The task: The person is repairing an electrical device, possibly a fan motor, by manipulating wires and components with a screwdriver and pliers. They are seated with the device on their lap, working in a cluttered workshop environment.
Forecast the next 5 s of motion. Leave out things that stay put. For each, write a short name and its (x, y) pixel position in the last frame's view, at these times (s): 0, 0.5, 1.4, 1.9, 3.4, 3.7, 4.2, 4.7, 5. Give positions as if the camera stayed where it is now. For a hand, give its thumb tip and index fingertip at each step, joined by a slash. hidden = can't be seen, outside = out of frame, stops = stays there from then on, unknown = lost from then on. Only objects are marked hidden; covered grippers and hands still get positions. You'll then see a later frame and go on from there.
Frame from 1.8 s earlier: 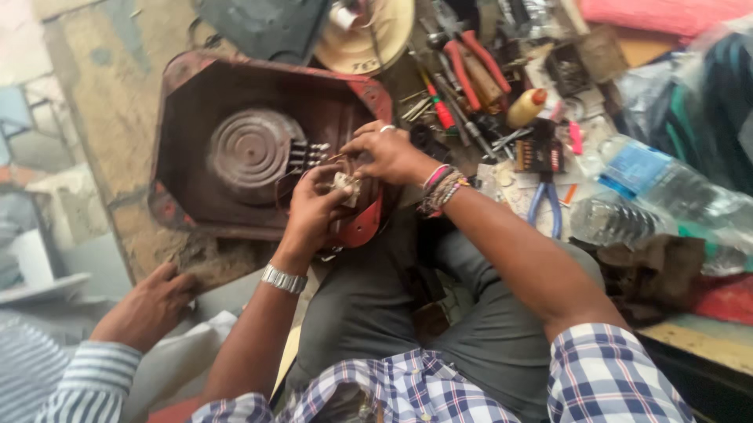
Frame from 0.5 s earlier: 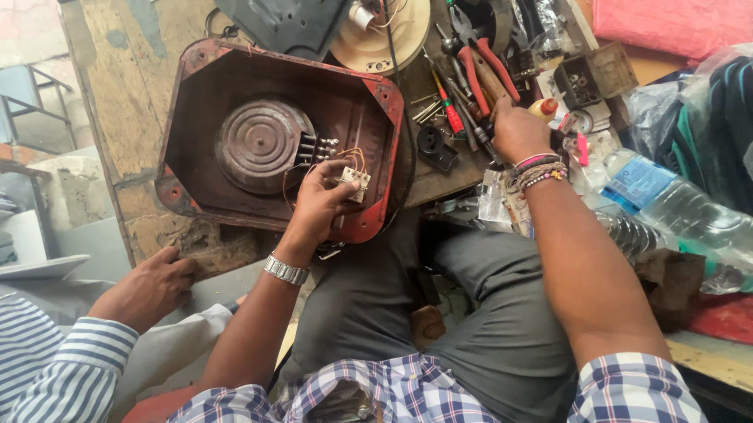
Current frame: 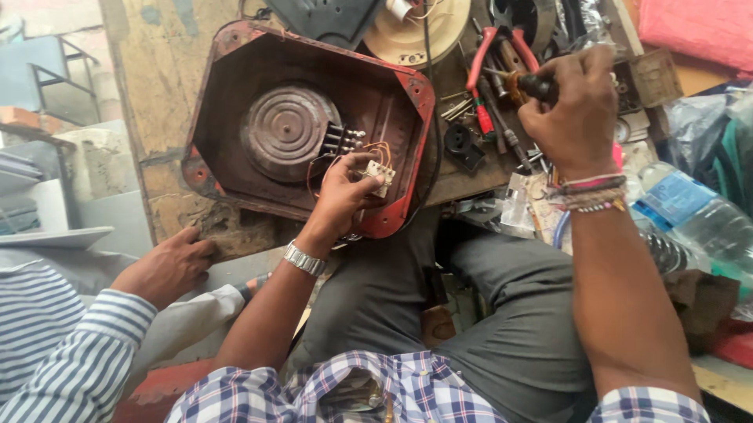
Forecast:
black-handled screwdriver with orange collar: (525, 82) (460, 151) (444, 161) (445, 161) (433, 158) (416, 167) (442, 148) stops
right hand: (535, 102)/(547, 78) (465, 153)/(479, 114) (460, 169)/(457, 130) (461, 168)/(460, 131) (421, 176)/(428, 111) (427, 180)/(409, 143) (431, 155)/(453, 98) (429, 162)/(463, 113) (430, 161)/(461, 111)

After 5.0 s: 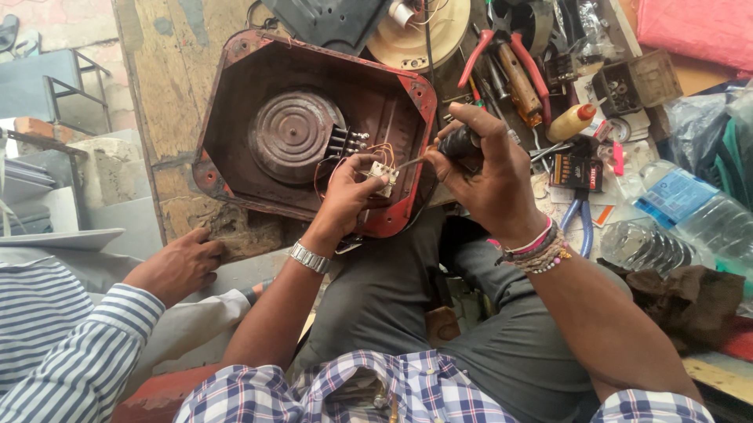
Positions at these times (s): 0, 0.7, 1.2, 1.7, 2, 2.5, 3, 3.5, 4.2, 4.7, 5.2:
black-handled screwdriver with orange collar: (442, 146) (430, 154) (434, 142) (431, 143) (446, 143) (439, 148) (431, 149) (433, 146) (457, 141) (441, 153) (429, 161)
right hand: (429, 157)/(459, 106) (429, 173)/(427, 118) (431, 156)/(442, 92) (420, 158)/(444, 98) (442, 156)/(460, 98) (436, 162)/(451, 106) (420, 160)/(436, 104) (427, 157)/(438, 106) (454, 146)/(481, 95) (441, 166)/(453, 119) (426, 177)/(432, 128)

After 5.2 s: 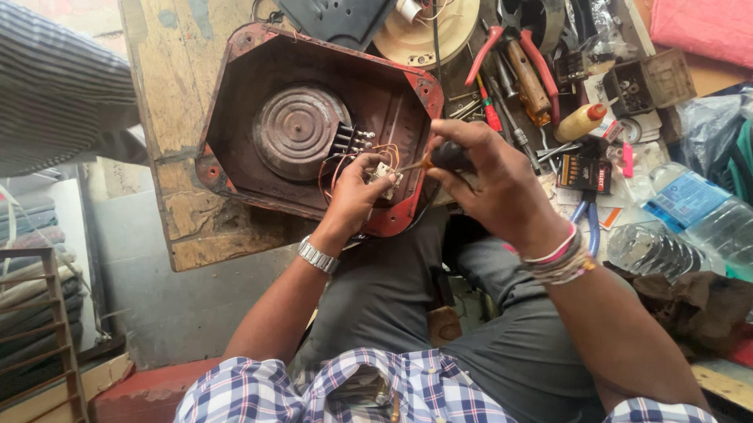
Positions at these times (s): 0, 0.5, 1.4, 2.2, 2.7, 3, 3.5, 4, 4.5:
black-handled screwdriver with orange collar: (435, 157) (429, 153) (416, 156) (408, 160) (457, 139) (454, 139) (451, 139) (452, 139) (424, 151)
right hand: (432, 174)/(439, 124) (427, 171)/(435, 117) (415, 171)/(417, 112) (411, 180)/(404, 124) (443, 147)/(481, 96) (439, 147)/(476, 103) (436, 150)/(466, 103) (435, 149)/(468, 102) (421, 172)/(416, 126)

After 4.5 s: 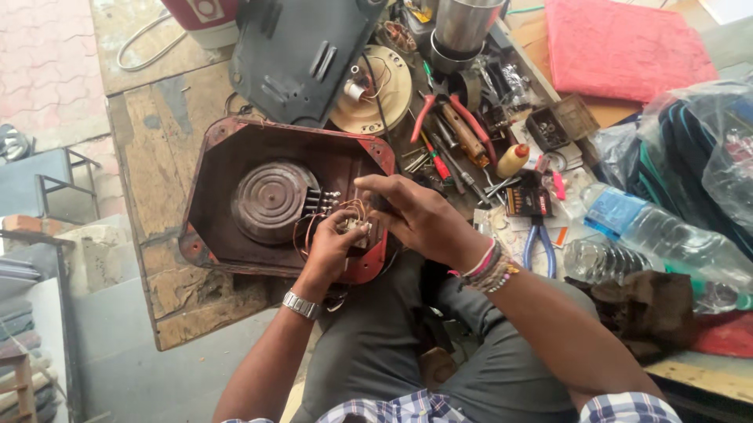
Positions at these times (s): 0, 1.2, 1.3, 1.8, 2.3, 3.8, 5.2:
black-handled screwdriver with orange collar: (372, 200) (372, 202) (382, 193) (402, 190) (396, 190) (389, 200) (383, 200)
left hand: (367, 227)/(364, 217) (365, 229)/(362, 218) (365, 229)/(363, 217) (359, 225)/(363, 210) (357, 221)/(361, 210) (354, 217)/(361, 213) (361, 221)/(367, 213)
right hand: (374, 218)/(361, 181) (362, 213)/(369, 165) (369, 208)/(379, 156) (396, 201)/(409, 152) (394, 200)/(398, 157) (394, 212)/(391, 182) (373, 213)/(366, 166)

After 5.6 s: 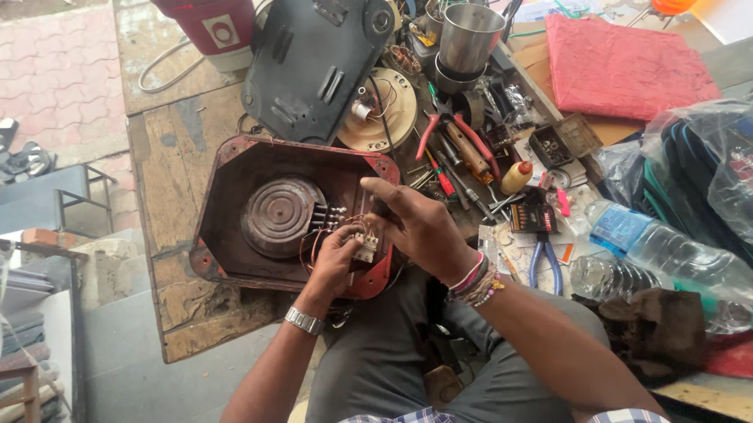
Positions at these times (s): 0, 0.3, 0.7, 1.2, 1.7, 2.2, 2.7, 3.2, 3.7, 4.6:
black-handled screwdriver with orange collar: (378, 209) (378, 214) (376, 213) (380, 213) (378, 213) (373, 207) (380, 208) (395, 192) (391, 198) (368, 221)
right hand: (370, 222)/(367, 178) (374, 225)/(366, 192) (374, 228)/(361, 184) (371, 229)/(357, 189) (367, 223)/(367, 170) (371, 219)/(357, 176) (376, 222)/(367, 186) (396, 202)/(397, 156) (391, 210)/(388, 167) (369, 235)/(352, 204)

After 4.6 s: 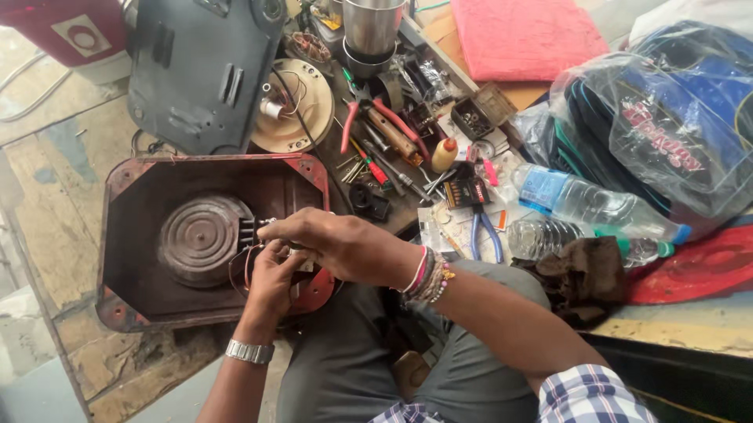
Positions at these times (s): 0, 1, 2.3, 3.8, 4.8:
black-handled screwdriver with orange collar: (289, 242) (307, 228) (310, 216) (302, 230) (310, 207)
right hand: (295, 255)/(264, 228) (297, 236)/(290, 191) (313, 228)/(302, 195) (310, 243)/(296, 233) (305, 220)/(295, 176)

